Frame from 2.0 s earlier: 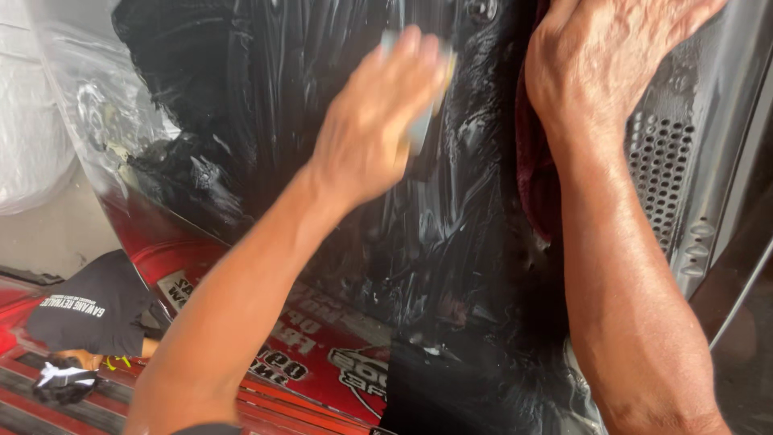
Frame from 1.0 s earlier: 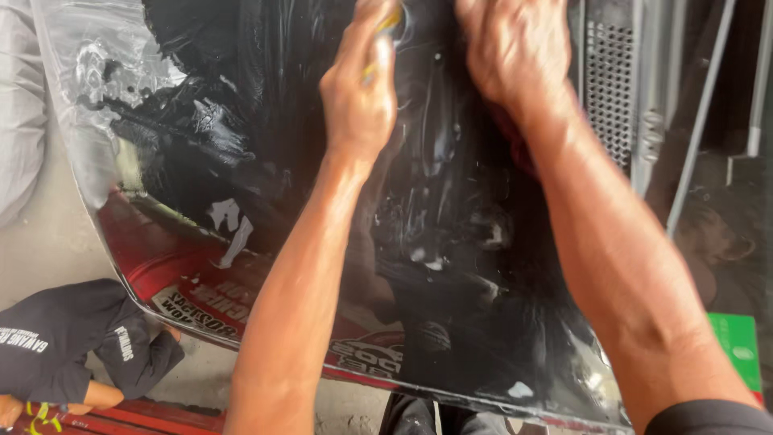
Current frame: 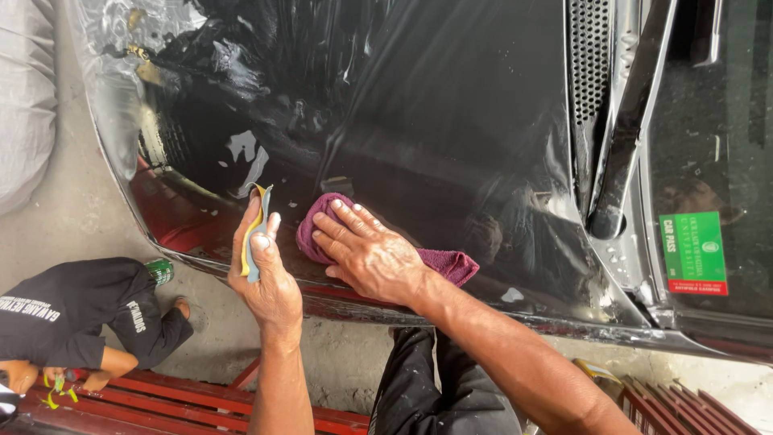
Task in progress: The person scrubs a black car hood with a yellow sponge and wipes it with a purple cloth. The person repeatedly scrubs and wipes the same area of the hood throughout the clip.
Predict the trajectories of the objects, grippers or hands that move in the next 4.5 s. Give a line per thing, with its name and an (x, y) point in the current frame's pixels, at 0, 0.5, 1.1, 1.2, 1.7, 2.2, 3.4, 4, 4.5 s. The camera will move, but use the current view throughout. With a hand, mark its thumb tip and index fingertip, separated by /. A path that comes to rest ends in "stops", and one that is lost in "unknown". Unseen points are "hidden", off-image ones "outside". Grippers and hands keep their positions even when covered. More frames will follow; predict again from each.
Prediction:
yellow sponge wrapped in gray sandpaper: (255, 233) (415, 299) (511, 217) (522, 224) (501, 144) (494, 25) outside outside hidden
purple cloth: (374, 244) (354, 239) (398, 259) (395, 255) (384, 253) (385, 253) (379, 256) (443, 174) (450, 150)
left hand: (258, 234)/(258, 199) (415, 285)/(414, 267) (401, 242)/(368, 186) (385, 228)/(351, 187) (383, 259)/(347, 202) (380, 260)/(345, 209) (380, 262)/(346, 214) (462, 146)/(423, 104) (484, 136)/(445, 86)
right hand: (329, 277)/(316, 229) (437, 304)/(384, 238) (507, 243)/(525, 191) (505, 246)/(535, 194) (519, 186)/(512, 116) (485, 56)/outside outside outside unknown

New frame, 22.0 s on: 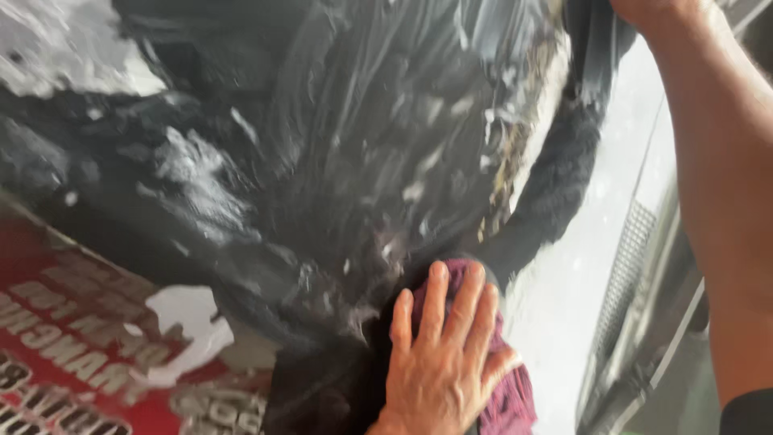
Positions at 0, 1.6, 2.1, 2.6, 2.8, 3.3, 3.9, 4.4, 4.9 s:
yellow sponge wrapped in gray sandpaper: hidden hidden hidden hidden (600, 228) (573, 243) (560, 250) (576, 179) (559, 280)
purple cloth: (489, 356) (488, 359) (489, 361) (490, 360) (495, 359) (494, 353) (391, 365) stops
left hand: (518, 354)/(489, 286) (512, 355)/(479, 290) (512, 353)/(483, 286) (514, 350)/(486, 281) (516, 350)/(488, 280) (510, 339)/(485, 270) (381, 358)/(347, 313) (367, 359)/(330, 311) (372, 360)/(335, 311)

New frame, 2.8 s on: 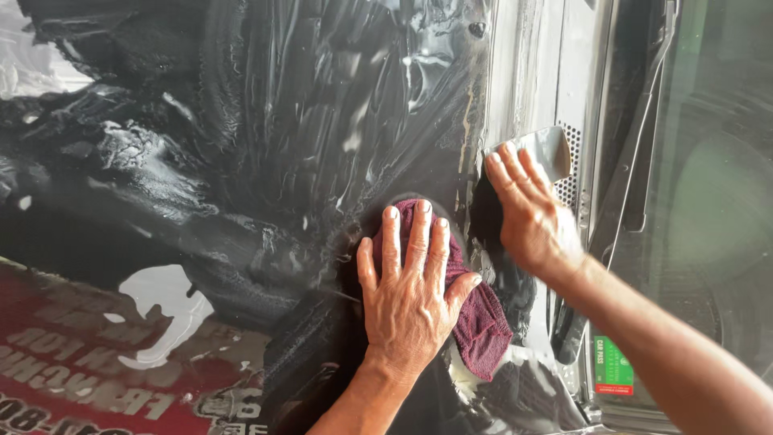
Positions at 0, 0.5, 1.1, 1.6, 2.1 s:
yellow sponge wrapped in gray sandpaper: (535, 157) (512, 174) (503, 184) (503, 115) (505, 210)
purple cloth: (459, 290) (458, 285) (364, 311) stops
left hand: (477, 278)/(440, 221) (470, 270)/(435, 211) (352, 306)/(312, 272) (341, 311)/(298, 275) (346, 311)/(304, 274)
right hand: (526, 188)/(500, 149) (498, 221)/(473, 180) (496, 217)/(465, 180) (492, 135)/(460, 97) (505, 237)/(466, 210)

